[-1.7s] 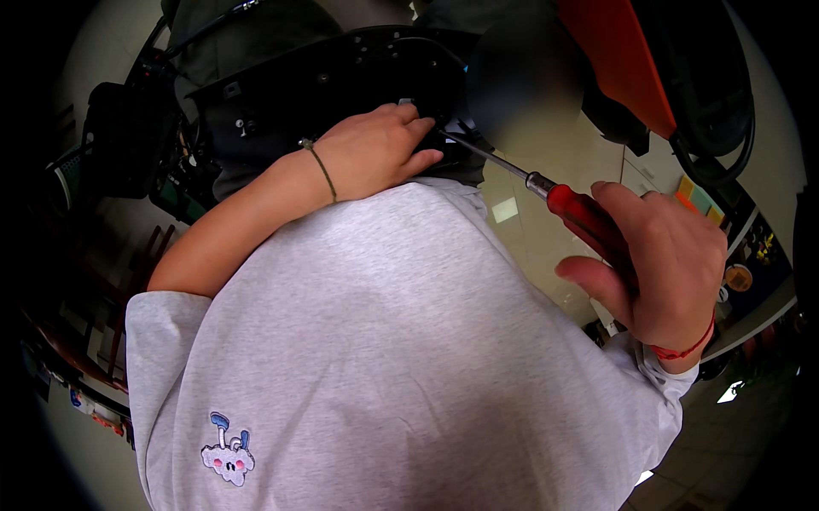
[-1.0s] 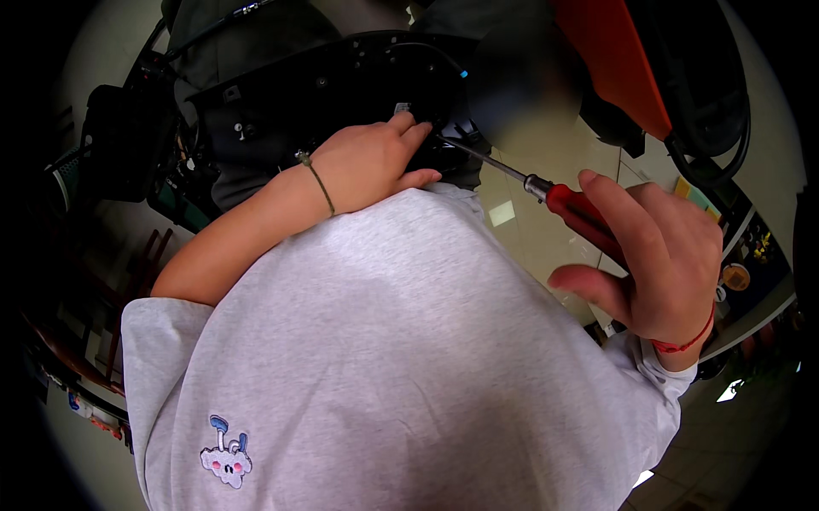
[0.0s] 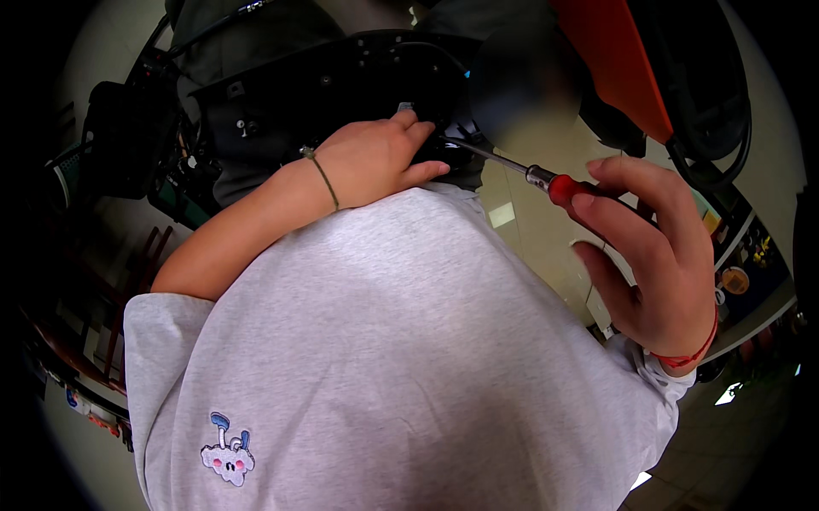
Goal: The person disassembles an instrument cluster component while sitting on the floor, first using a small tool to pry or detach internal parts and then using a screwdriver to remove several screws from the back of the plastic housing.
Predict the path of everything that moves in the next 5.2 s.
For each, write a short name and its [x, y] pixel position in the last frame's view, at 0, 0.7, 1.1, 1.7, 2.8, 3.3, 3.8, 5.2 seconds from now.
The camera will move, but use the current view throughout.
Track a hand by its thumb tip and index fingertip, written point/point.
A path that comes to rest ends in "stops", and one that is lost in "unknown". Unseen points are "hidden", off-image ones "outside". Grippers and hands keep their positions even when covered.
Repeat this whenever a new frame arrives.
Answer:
red-handled screwdriver: [544, 180] [537, 186] [666, 232] [634, 218] [549, 196] [548, 206] [545, 209] [524, 220]
left hand: [441, 171]/[427, 129] [434, 139]/[445, 128] [433, 140]/[446, 131] [423, 137]/[435, 125] [417, 141]/[409, 137] stops
right hand: [582, 241]/[596, 196] [581, 243]/[603, 215] [716, 287]/[748, 257] [686, 256]/[714, 227] [588, 235]/[621, 229] [579, 253]/[613, 253] [573, 255]/[605, 261] [525, 286]/[572, 274]

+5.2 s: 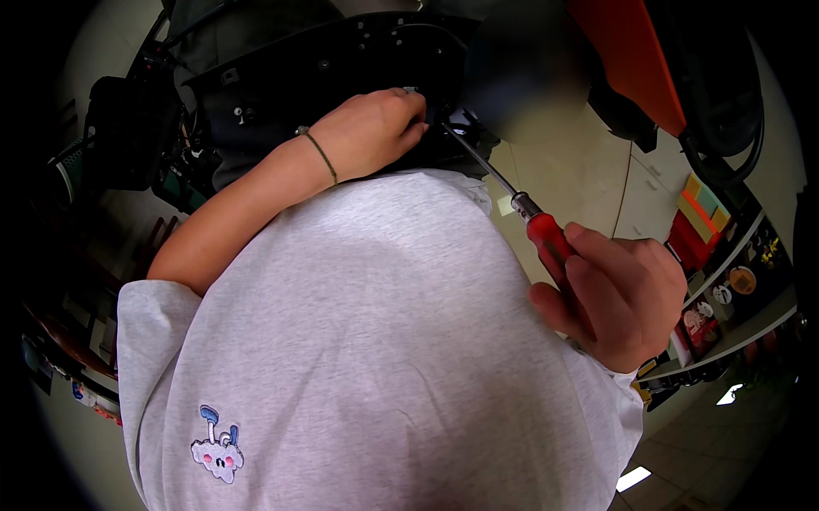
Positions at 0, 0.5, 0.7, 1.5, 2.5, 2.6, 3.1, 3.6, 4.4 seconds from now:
red-handled screwdriver: [527, 208] [523, 206] [525, 208] [604, 207] [619, 179] [619, 179] [618, 176] [596, 153] [620, 162]
left hand: [420, 128]/[415, 122] [421, 128]/[415, 121] [423, 128]/[417, 121] [440, 124]/[454, 112] [434, 120]/[436, 107] [430, 120]/[439, 106] [418, 123]/[420, 109] [224, 116]/[218, 103] [328, 183]/[332, 155]
right hand: [530, 277]/[579, 266] [541, 267]/[558, 244] [557, 274]/[561, 252] [633, 276]/[676, 263] [644, 234]/[684, 213] [643, 233]/[684, 211] [644, 232]/[683, 210] [638, 212]/[670, 179] [678, 219]/[695, 179]

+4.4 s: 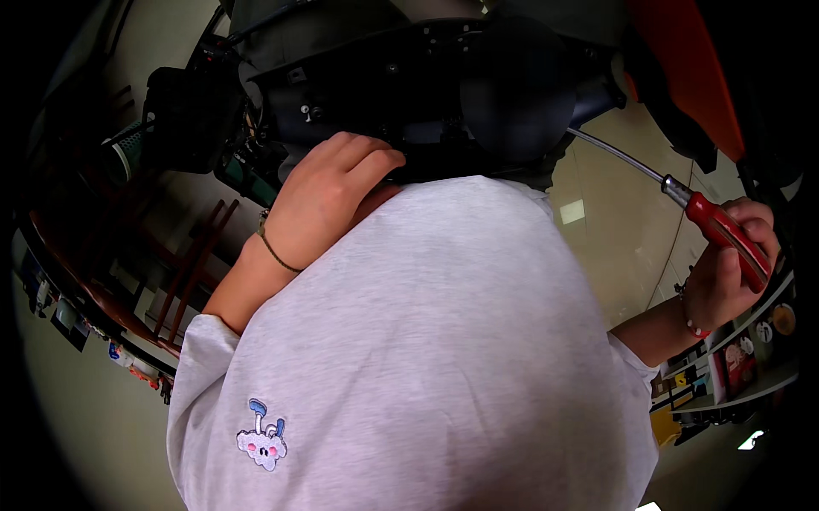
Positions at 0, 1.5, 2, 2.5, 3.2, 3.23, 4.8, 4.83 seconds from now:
red-handled screwdriver: [677, 192] [663, 265] [708, 240] [718, 219] [722, 226] [721, 225] [646, 253] [644, 251]
black plastic instrument housing: [416, 105] [416, 105] [416, 105] [416, 105] [416, 105] [416, 105] [440, 87] [439, 88]
black oval cover panel: hidden [655, 177] [772, 206] [778, 191] [782, 200] stops
left hand: [394, 188]/[399, 161] [540, 198]/[586, 196] [502, 186]/[540, 191] [504, 188]/[535, 187] [497, 183]/[526, 186] [496, 183]/[526, 187] [460, 33]/[461, 14] [461, 31]/[461, 14]
right hand: [726, 257]/[747, 216] [677, 247]/[684, 222] [750, 241]/[750, 240] [759, 222]/[755, 223] [765, 225]/[761, 223] [765, 225]/[760, 222] [685, 345]/[684, 273] [680, 342]/[681, 271]

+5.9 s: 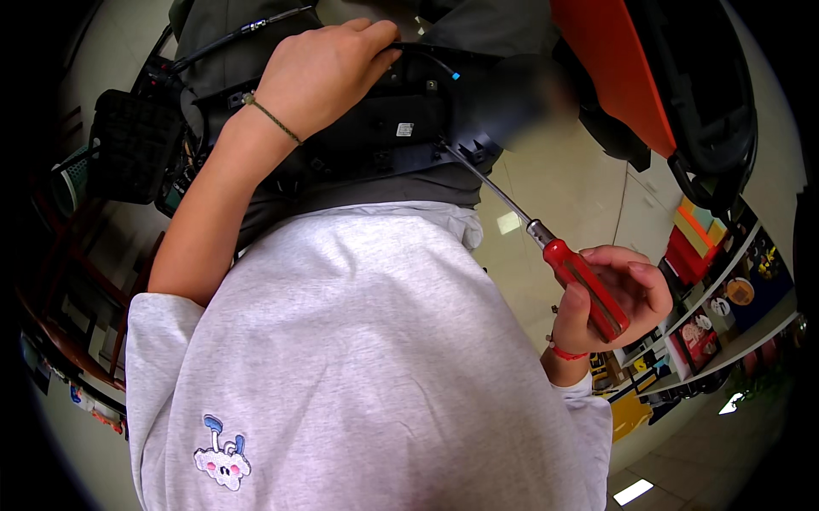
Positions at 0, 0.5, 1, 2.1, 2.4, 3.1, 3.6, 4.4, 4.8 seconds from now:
red-handled screwdriver: [541, 234] [538, 241] [518, 240] [545, 218] [547, 223] [560, 232] [551, 229] [553, 235] [552, 222]
black plastic instrument housing: [369, 115] [369, 117] [374, 119] [369, 122] [371, 126] [377, 131] [374, 132] [370, 124] [370, 124]
small silver screw: [443, 143] [443, 143] [443, 143] [442, 149] [444, 158] [452, 165] [449, 166] hidden hidden
left hand: [388, 55]/[383, 41] [392, 56]/[382, 45] [398, 55]/[385, 46] [402, 56]/[387, 40] [404, 60]/[389, 49] [407, 63]/[393, 53] [412, 71]/[407, 44] [444, 173]/[449, 161] [442, 168]/[452, 156]
right hand: [557, 289]/[640, 260] [569, 300]/[594, 271] [539, 308]/[559, 271] [562, 288]/[595, 240] [575, 289]/[604, 250] [581, 302]/[616, 245] [578, 308]/[616, 255] [572, 276]/[604, 254] [583, 285]/[619, 232]

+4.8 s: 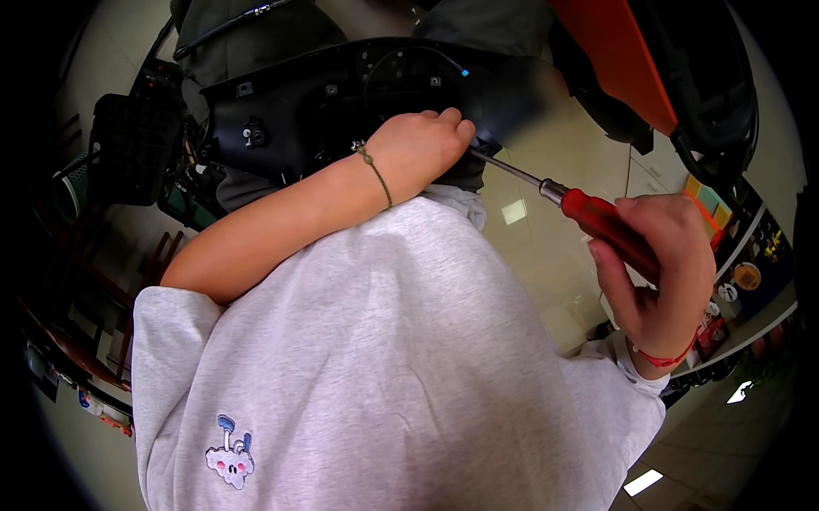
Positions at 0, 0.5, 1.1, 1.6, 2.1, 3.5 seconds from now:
red-handled screwdriver: [554, 192] [548, 186] [558, 188] [555, 184] [626, 210] [473, 211]
small silver screw: hidden hidden hidden hidden [412, 125] [246, 133]
left hand: [441, 150]/[450, 137] [446, 149]/[454, 137] [450, 147]/[453, 136] [455, 147]/[455, 136] [383, 151]/[387, 133] [221, 134]/[227, 119]
right hand: [589, 257]/[623, 199] [601, 257]/[618, 220] [599, 235]/[626, 215] [596, 243]/[653, 207] [695, 313]/[737, 247] [504, 279]/[547, 277]

